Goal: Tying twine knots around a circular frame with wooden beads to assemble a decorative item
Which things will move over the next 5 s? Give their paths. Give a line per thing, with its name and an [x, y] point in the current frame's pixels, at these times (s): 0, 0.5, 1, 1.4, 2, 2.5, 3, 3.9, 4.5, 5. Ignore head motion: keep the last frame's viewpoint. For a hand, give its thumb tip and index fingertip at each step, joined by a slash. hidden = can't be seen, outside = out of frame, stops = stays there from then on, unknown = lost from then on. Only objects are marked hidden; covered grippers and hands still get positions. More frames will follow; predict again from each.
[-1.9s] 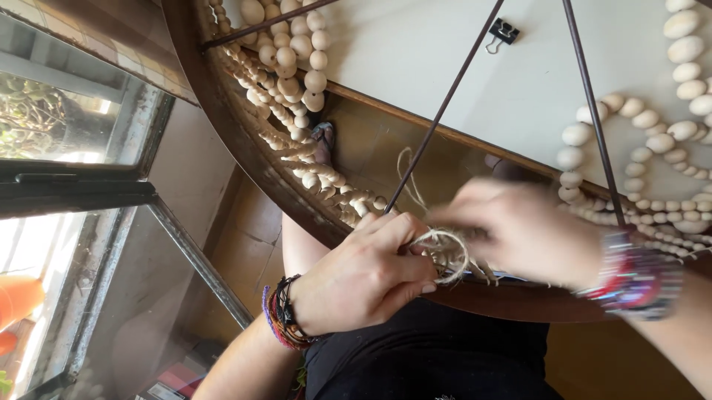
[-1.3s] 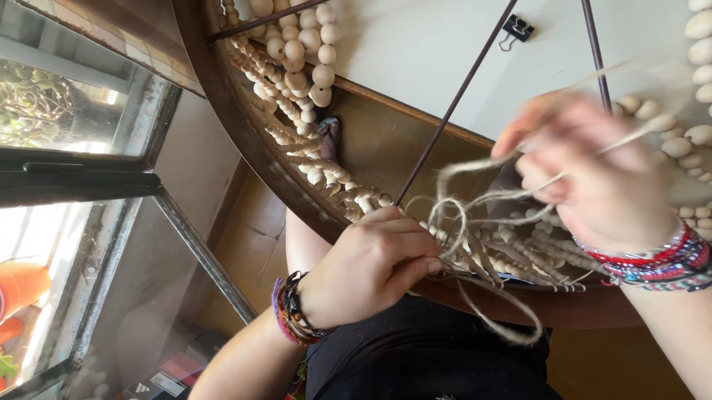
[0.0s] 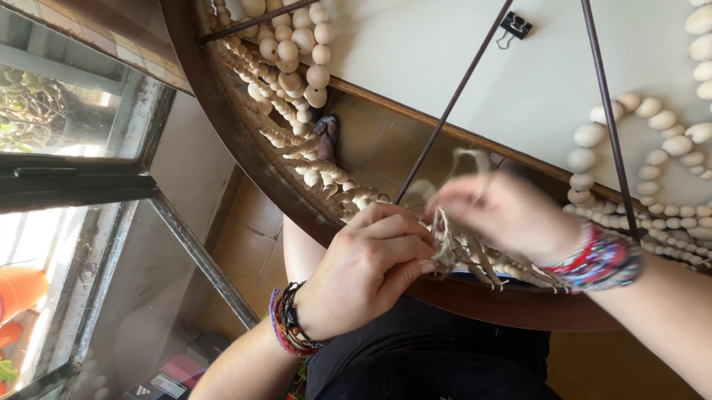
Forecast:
length of jute twine: [447, 217] [464, 206] [473, 178] [434, 188] [509, 155] [506, 144] [513, 122] [446, 255] [443, 245] [442, 215]
metal sewing needle: hidden hidden hidden hidden hidden [616, 118] hidden hidden [517, 273] [480, 279]
left hand: [434, 263]/[435, 258] [439, 273]/[438, 274] [439, 276]/[443, 267] [430, 275]/[411, 276] [421, 279]/[429, 272] [410, 242]/[407, 260] [440, 263]/[419, 263] [434, 242]/[421, 253] [424, 230]/[417, 243] [429, 247]/[420, 252]
right hand: [437, 204]/[423, 214] [426, 272]/[428, 263] [426, 208]/[420, 215] [436, 273]/[435, 271] [634, 68]/[622, 74] [623, 74]/[608, 98] [505, 195]/[535, 142] [559, 239]/[511, 223] [555, 275]/[546, 260] [441, 283]/[435, 266]

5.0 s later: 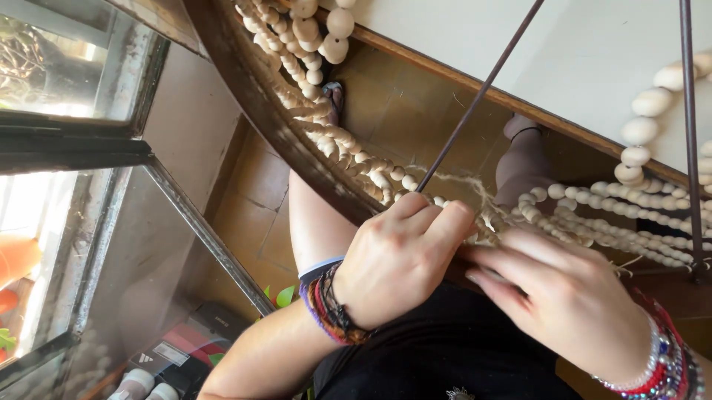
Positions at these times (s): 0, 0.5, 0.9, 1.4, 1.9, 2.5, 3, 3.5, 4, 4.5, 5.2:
length of jute twine: [476, 194] [469, 198] [476, 227] [487, 258] [495, 259] [495, 258] [542, 257] [621, 266] [557, 161] [523, 214] [521, 208]
metal sewing needle: [511, 264] [466, 275] hidden hidden hidden hidden hidden hidden hidden hidden hidden
left hand: [462, 233]/[451, 239] [465, 239]/[444, 240] [463, 262]/[446, 265] [459, 258]/[436, 273] [462, 253]/[443, 269] [463, 255]/[443, 269] [507, 289]/[496, 287] [496, 284]/[492, 283] [481, 258]/[479, 257] [493, 262]/[491, 256] [491, 252]/[486, 246]
right hand: [472, 272]/[464, 253] [488, 277]/[508, 288] [489, 284]/[494, 276] [427, 223]/[410, 237] [445, 218]/[436, 237] [437, 217]/[431, 226] [569, 159]/[533, 172] unknown

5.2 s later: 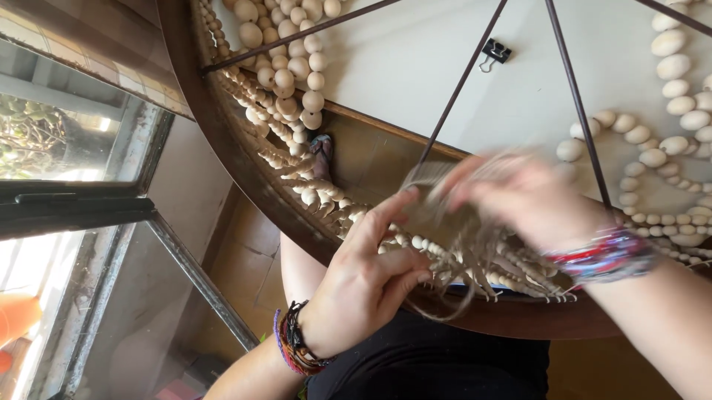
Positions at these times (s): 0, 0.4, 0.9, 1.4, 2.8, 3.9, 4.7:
length of jute twine: [462, 239] [435, 254] [483, 180] [439, 188] [459, 200] [444, 216] [435, 223]
left hand: [431, 272]/[431, 270] [431, 269]/[433, 268] [433, 279]/[431, 296] [427, 270]/[428, 274] [412, 291]/[423, 280] [422, 273]/[401, 271] [420, 258]/[408, 262]
right hand: [466, 200]/[460, 208] [432, 255]/[415, 246] [593, 115]/[570, 93] [466, 169]/[451, 179] [484, 158]/[470, 174] [490, 281]/[490, 281] [440, 307]/[423, 286]

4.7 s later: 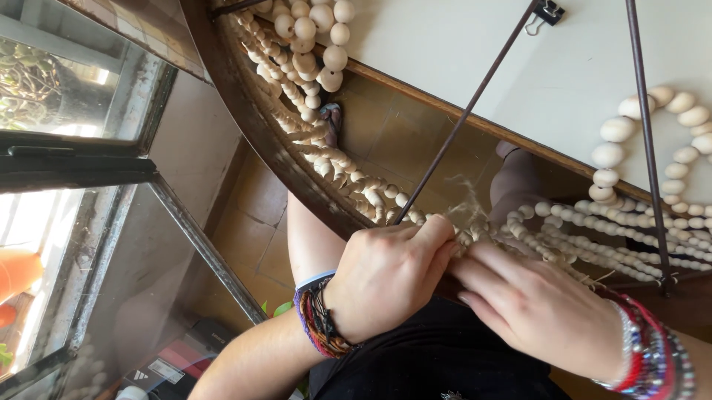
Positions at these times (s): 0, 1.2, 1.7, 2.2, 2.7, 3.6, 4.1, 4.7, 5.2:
length of jute twine: [467, 206] [480, 265] [482, 271] [509, 248] [494, 290] [531, 205] [502, 223] [488, 174] [489, 181]
left hand: [451, 243]/[436, 245] [450, 271]/[435, 283] [451, 276]/[436, 285] [475, 285]/[468, 285] [465, 292]/[461, 289] [478, 277]/[472, 277] [467, 269]/[465, 265] [471, 266]/[468, 256] [476, 276]/[472, 275]
right hand: [465, 294]/[448, 272] [427, 244]/[422, 258] [431, 232]/[428, 241] [572, 128]/[559, 156] [475, 237]/[452, 227] [614, 134]/[591, 152] [528, 167]/[504, 180] [518, 160]/[494, 176] [553, 134]/[533, 126]

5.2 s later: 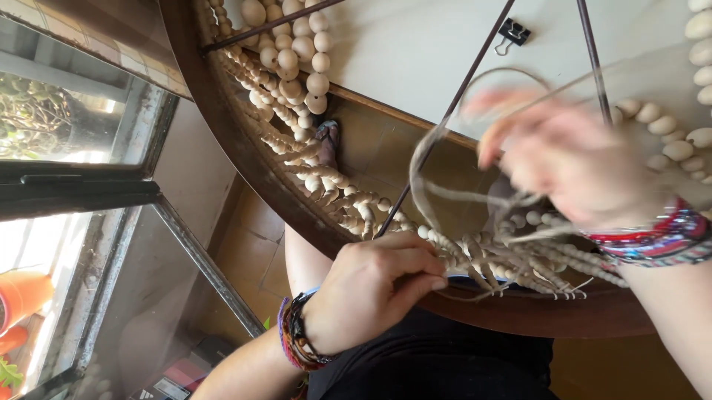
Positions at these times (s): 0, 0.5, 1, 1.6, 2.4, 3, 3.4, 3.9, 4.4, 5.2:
length of jute twine: [456, 189] [463, 173] [522, 180] [499, 151] [492, 162] [440, 211] [435, 211] [438, 247] [454, 235] [446, 229]
metal sewing needle: hidden hidden hidden hidden hidden hidden [426, 279] [454, 277] [482, 274] [459, 299]
left hand: [446, 279]/[444, 279] [435, 267]/[435, 266] [435, 272]/[437, 275] [437, 299]/[428, 279] [432, 246]/[414, 260] [421, 237]/[404, 245] [424, 237]/[404, 246] [426, 277]/[415, 272] [438, 273]/[417, 264] [433, 249]/[414, 259]
right hand: [514, 143]/[496, 135] [493, 138]/[470, 149] [440, 264]/[440, 262] [447, 180]/[446, 200] [539, 207]/[530, 178] [493, 254]/[475, 244] [437, 269]/[428, 262] [458, 282]/[459, 278] [513, 278]/[519, 278] [480, 322]/[464, 298]

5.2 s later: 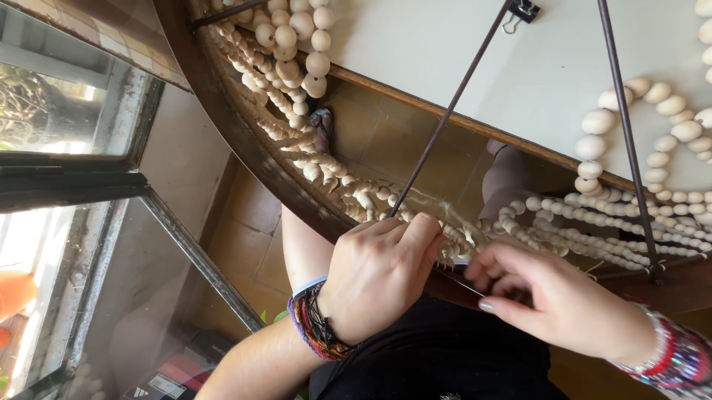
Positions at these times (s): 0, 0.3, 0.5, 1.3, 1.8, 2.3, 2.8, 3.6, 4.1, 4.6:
length of jute twine: [451, 213] [447, 216] [456, 213] [452, 232] [474, 268] [468, 268] [477, 225] [521, 202] [521, 189] [485, 222]
left hand: [439, 234]/[420, 244] [440, 236]/[420, 244] [441, 239]/[422, 246] [450, 259]/[433, 261] [449, 270]/[429, 277] [444, 275]/[429, 283] [468, 274]/[465, 277] [469, 272]/[464, 281] [455, 254]/[455, 250] [454, 251]/[453, 246]
right hand: [484, 307]/[468, 284] [519, 329]/[478, 299] [515, 322]/[481, 297] [468, 279]/[463, 276] [424, 225]/[416, 241] [438, 241]/[431, 244] [514, 142]/[497, 153] [617, 91]/[579, 68] [560, 131]/[526, 132] [503, 148]/[478, 166]

